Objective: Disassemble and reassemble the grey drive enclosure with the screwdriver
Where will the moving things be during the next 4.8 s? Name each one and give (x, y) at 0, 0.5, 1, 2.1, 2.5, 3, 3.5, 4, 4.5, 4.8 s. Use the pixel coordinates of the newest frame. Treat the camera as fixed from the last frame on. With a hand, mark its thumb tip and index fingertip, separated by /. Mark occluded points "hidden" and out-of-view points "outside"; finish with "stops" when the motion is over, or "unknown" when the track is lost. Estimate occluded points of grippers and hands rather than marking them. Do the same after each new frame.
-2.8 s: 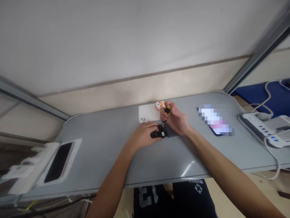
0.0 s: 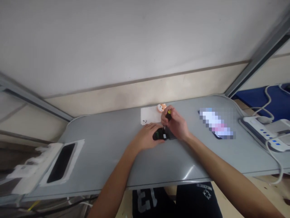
black and yellow screwdriver: (168, 116) (169, 115) (175, 111) (165, 112) (154, 114) (154, 115) (153, 115) (153, 114) (155, 115) (153, 115)
left hand: (164, 142)/(164, 130) (163, 141)/(164, 130) (158, 131)/(159, 132) (144, 129)/(149, 131) (146, 130)/(151, 132) stops
right hand: (171, 108)/(168, 115) (172, 109)/(168, 115) (182, 100)/(176, 108) (172, 100)/(167, 108) (157, 104)/(153, 111) (158, 104)/(155, 111) (156, 105)/(153, 111) (158, 103)/(154, 109) (159, 103)/(156, 110) (157, 105)/(153, 110)

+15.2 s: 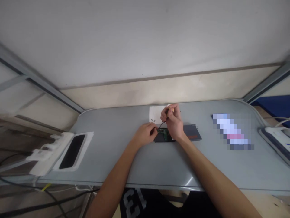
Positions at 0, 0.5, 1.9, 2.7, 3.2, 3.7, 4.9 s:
black and yellow screwdriver: (167, 117) (167, 117) (170, 114) (197, 107) (216, 102) (208, 110) (187, 120)
green circuit board: (167, 134) (167, 134) (167, 134) (167, 134) (168, 134) (173, 136) (173, 150)
left hand: (155, 130)/(158, 131) (155, 130)/(158, 131) (158, 130)/(159, 130) (165, 119)/(165, 121) (171, 142)/(171, 125) (176, 144)/(177, 129) (153, 132)/(152, 132)
right hand: (169, 108)/(171, 111) (170, 107)/(170, 110) (175, 103)/(175, 109) (210, 94)/(204, 100) (219, 93)/(216, 99) (201, 108)/(203, 110) (180, 122)/(184, 122)

